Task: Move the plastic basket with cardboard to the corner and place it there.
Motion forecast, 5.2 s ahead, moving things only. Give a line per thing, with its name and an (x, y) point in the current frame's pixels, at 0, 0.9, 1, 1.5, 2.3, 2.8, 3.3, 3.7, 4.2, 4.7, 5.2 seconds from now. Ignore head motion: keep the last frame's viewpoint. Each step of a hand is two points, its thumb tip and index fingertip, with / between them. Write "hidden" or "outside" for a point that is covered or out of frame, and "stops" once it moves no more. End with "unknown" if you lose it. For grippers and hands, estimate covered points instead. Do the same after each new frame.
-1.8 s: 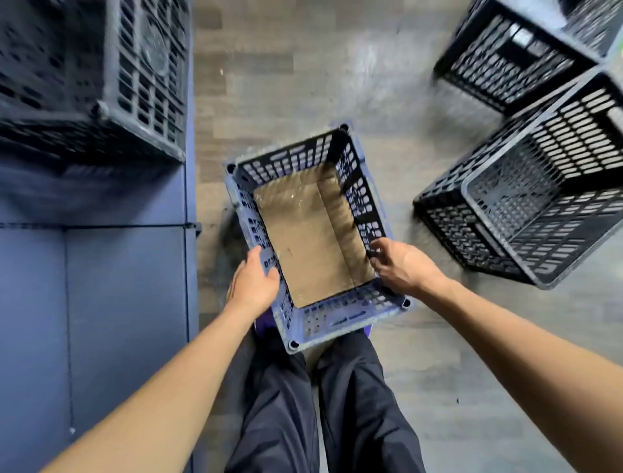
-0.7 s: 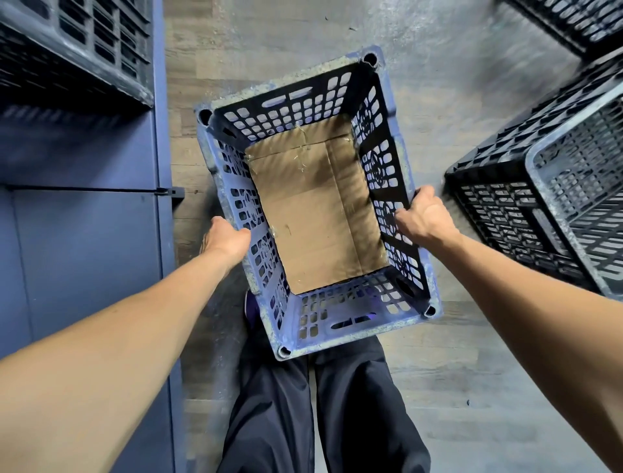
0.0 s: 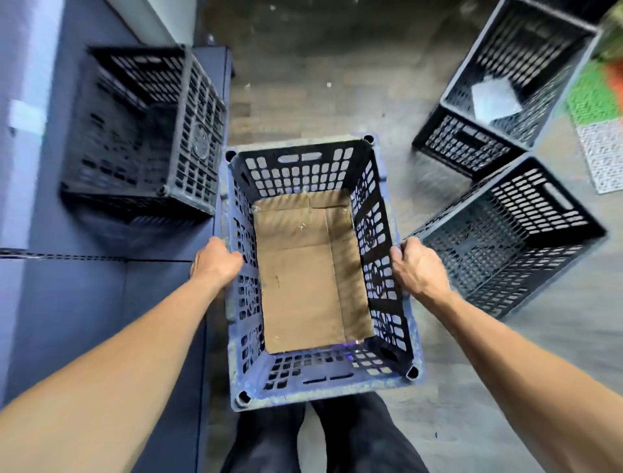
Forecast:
blue plastic basket lined with cardboard: (313, 271) (247, 147) (232, 128) (252, 39) outside outside outside outside outside outside outside
left hand: (233, 254)/(225, 256) (101, 33)/(104, 69) (87, 5)/(54, 15) outside outside outside outside outside outside outside outside
right hand: (398, 246)/(405, 257) (465, 39)/(472, 68) (452, 17)/(466, 49) outside outside outside outside outside outside outside outside

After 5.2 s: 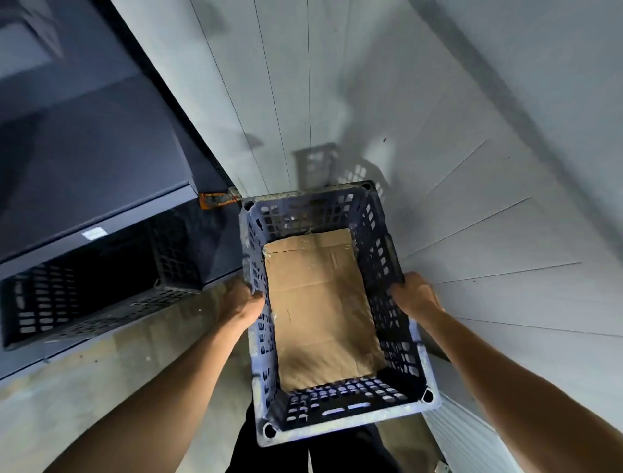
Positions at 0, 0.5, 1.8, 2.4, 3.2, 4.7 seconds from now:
blue plastic basket lined with cardboard: (324, 307) (327, 294) (335, 277) (340, 278) (342, 285) (352, 303)
left hand: (258, 292)/(250, 298) (283, 289)/(275, 289) (309, 296)/(304, 301) (325, 312)/(314, 295) (353, 363)/(353, 351) (351, 379)/(360, 363)
right hand: (392, 284)/(395, 290) (379, 278)/(384, 282) (370, 273)/(372, 266) (380, 298)/(388, 287) (360, 353)/(357, 336) (359, 384)/(367, 379)

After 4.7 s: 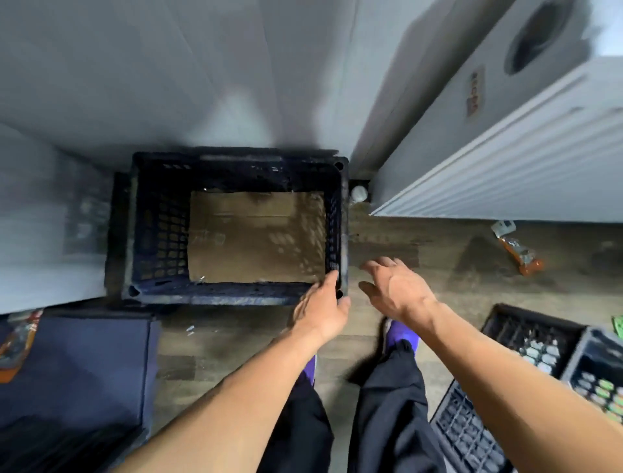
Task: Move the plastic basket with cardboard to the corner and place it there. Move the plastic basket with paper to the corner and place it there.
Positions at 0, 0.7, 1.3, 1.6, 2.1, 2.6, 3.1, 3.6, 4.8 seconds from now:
blue plastic basket lined with cardboard: (243, 230) (218, 203) stops
gray plastic basket with paper: (550, 380) (550, 380) (550, 380) (550, 380) (550, 380) (520, 403) (513, 408) (494, 455) (331, 444)
left hand: (348, 293)/(337, 265) (519, 468)/(498, 424) outside outside (574, 469)/(553, 439) (563, 450)/(545, 420) (558, 439)/(543, 418) outside outside
right hand: (361, 283)/(362, 267) outside/(544, 451) outside outside outside outside outside outside outside

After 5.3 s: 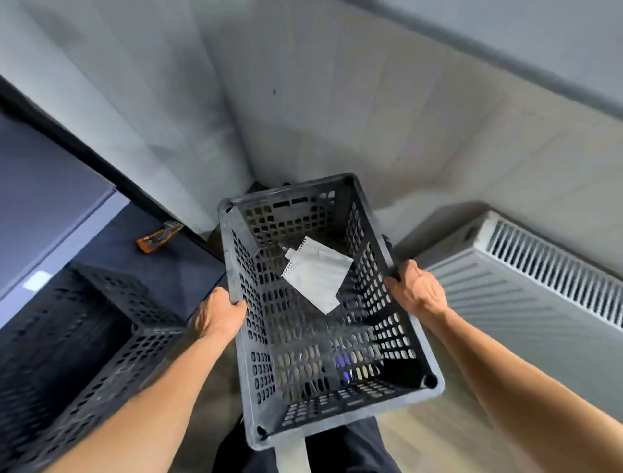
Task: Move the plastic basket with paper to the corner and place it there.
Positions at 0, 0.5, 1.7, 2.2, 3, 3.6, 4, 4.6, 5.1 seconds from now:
gray plastic basket with paper: (321, 307) (319, 272) (314, 233) (317, 230) (319, 231) (315, 231) (315, 230) (313, 220) (316, 223)
left hand: (239, 300)/(228, 309) (253, 284)/(248, 293) (276, 259)/(273, 266) (278, 260)/(275, 266) (256, 248)/(246, 253) (256, 242)/(249, 246) (274, 249)/(251, 238) (285, 272)/(280, 259) (280, 265)/(283, 260)
right hand: (389, 275)/(406, 276) (372, 217)/(386, 208) (351, 179)/(356, 174) (359, 180)/(360, 175) (328, 179)/(327, 158) (330, 189)/(325, 152) (328, 220)/(324, 204) (300, 262)/(309, 270) (316, 289)/(313, 282)

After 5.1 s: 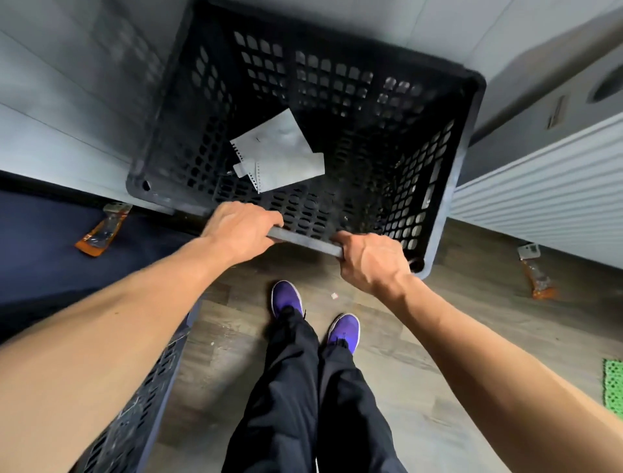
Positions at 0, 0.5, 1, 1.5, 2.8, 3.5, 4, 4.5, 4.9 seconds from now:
gray plastic basket with paper: (311, 146) (318, 142) (323, 146) (328, 151) (338, 147) (333, 149) (330, 138) (300, 129) (300, 129)
left hand: (277, 231)/(280, 221) (283, 229)/(281, 222) (288, 233)/(274, 230) (301, 236)/(285, 231) (280, 229)/(274, 219) (284, 233)/(273, 225) (291, 242)/(293, 209) (368, 362)/(369, 319) outside
right hand: (343, 250)/(335, 240) (345, 246)/(343, 236) (356, 259)/(344, 246) (371, 256)/(362, 241) (310, 241)/(318, 233) (304, 239)/(317, 234) (312, 250)/(321, 232) (377, 378)/(385, 345) outside

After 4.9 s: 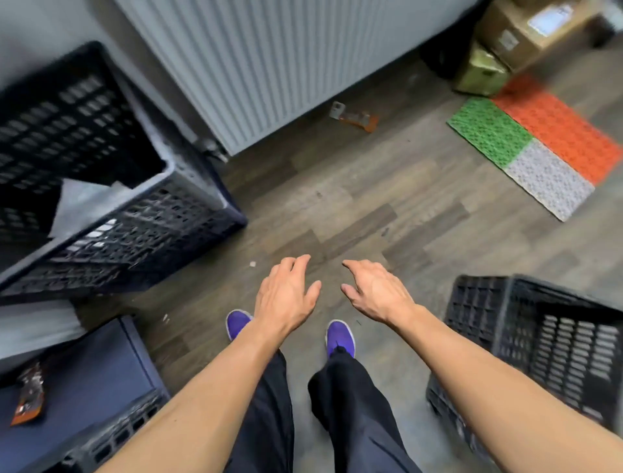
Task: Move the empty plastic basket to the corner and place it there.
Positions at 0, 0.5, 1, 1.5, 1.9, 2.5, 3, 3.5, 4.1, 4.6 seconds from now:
empty dark plastic basket: (540, 356) (540, 356) (540, 356) (540, 356) (538, 365) (537, 368) (525, 344) (419, 302) (281, 270) (282, 227)
left hand: (318, 281)/(306, 253) (409, 330)/(405, 302) (477, 369)/(471, 341) (528, 384)/(510, 352) (511, 372)/(493, 335) (506, 360)/(482, 345) (488, 317)/(469, 306) (360, 258)/(350, 256) (116, 245)/(108, 248) outside
right hand: (344, 284)/(346, 258) (440, 338)/(451, 322) (514, 395)/(523, 385) (570, 413)/(576, 403) (600, 415)/(621, 406) (607, 410)/outside (622, 381)/outside (532, 328)/(537, 322) (416, 214)/(425, 205) outside

